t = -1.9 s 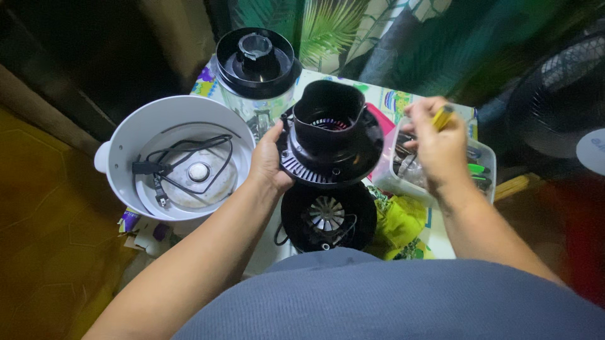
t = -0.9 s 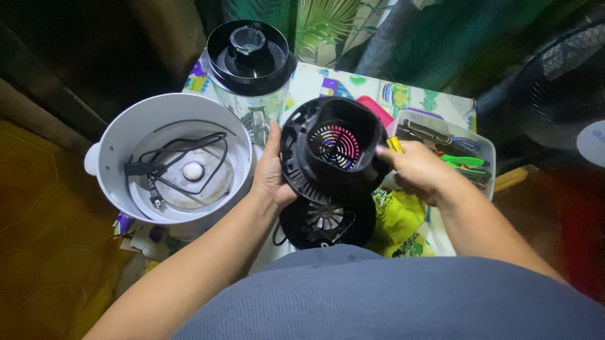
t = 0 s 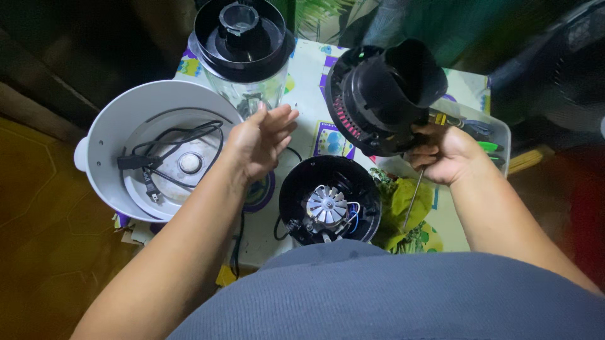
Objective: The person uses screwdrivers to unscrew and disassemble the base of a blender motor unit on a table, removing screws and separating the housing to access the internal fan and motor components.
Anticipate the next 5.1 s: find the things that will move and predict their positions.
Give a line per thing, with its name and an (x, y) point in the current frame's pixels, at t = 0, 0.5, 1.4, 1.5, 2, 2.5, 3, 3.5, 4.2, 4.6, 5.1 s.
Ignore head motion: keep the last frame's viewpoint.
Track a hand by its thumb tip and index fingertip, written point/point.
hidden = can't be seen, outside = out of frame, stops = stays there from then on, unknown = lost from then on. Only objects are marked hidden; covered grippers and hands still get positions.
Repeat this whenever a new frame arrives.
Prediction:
black vented blender base cover: (383, 97) (388, 103) (350, 92) (348, 89) (345, 95) (349, 93) (360, 124) (343, 127) stops
yellow and black screwdriver: (423, 165) (429, 167) (423, 138) (424, 139) (425, 139) (429, 128) (391, 154) (392, 185) (438, 239) (453, 229) (426, 245)
steel and black blender motor unit: (329, 202) (329, 202) (329, 202) (329, 202) (329, 202) (329, 202) (329, 202) (328, 203) (367, 215) (368, 203) (345, 199)
left hand: (262, 104)/(291, 108) (275, 123)/(289, 129) (277, 92)/(317, 92) (275, 94)/(313, 88) (273, 102)/(305, 91) (274, 81)/(316, 95) (302, 159)/(298, 152) (294, 215)/(291, 185) (316, 235)/(326, 246) (339, 223)/(351, 233) (295, 215)/(310, 210)
right hand: (418, 130)/(417, 129) (425, 130)/(427, 133) (389, 127)/(391, 118) (389, 127)/(396, 116) (378, 137)/(402, 116) (398, 129)/(405, 112) (371, 134)/(377, 140) (369, 175)/(374, 191) (424, 182)/(401, 202) (441, 174)/(429, 198) (391, 197)/(391, 214)

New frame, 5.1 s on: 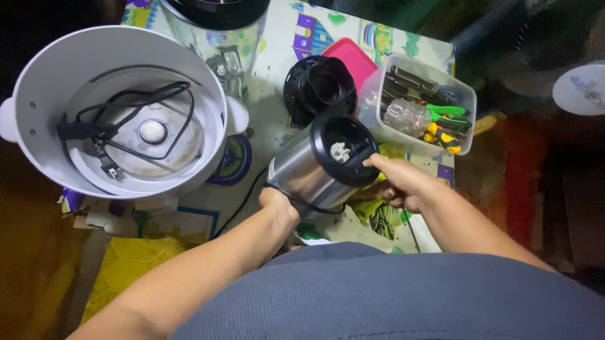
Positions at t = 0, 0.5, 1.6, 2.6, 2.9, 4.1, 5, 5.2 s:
black vented blender base cover: (320, 89) (320, 89) (320, 89) (320, 89) (320, 89) (403, 36) (413, 40) (399, 37)
yellow and black screwdriver: (401, 203) hidden (389, 177) (359, 184) (372, 135) (400, 115) (381, 146) (381, 146)
steel and black blender motor unit: (323, 165) (428, 150) (336, 162) (313, 190) (314, 184) stops
left hand: (270, 185)/(285, 179) (273, 179)/(283, 176) (308, 265)/(307, 264) (291, 265)/(293, 261) (280, 273)/(283, 263) (262, 253)/(266, 255) (261, 166)/(257, 173) (274, 144)/(274, 154)
right hand: (367, 161)/(367, 177) (476, 182)/(463, 186) (375, 180)/(375, 182) (346, 195)/(354, 170) (346, 142)/(355, 146) (435, 30)/(396, 47) (420, 46)/(393, 51) (420, 41)/(392, 47)

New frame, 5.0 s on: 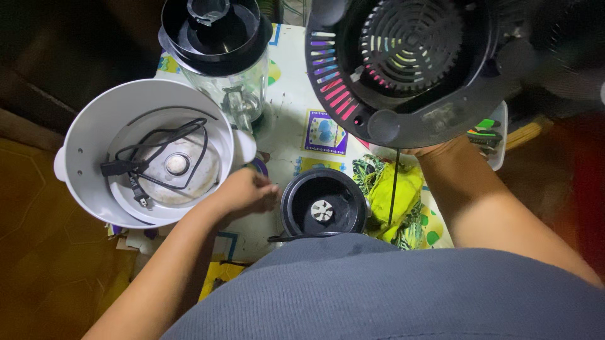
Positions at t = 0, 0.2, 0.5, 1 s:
black vented blender base cover: (416, 57) (401, 56) (402, 61) (294, 105)
yellow and black screwdriver: (395, 165) (394, 166) (393, 173) (373, 174)
left hand: (277, 189)/(275, 195) (286, 168)/(289, 176) (288, 134)/(300, 139) (250, 102)/(258, 95)
right hand: (429, 60)/(399, 68) (428, 55)/(397, 65) (420, 26)/(387, 41) (356, 75)/(348, 119)

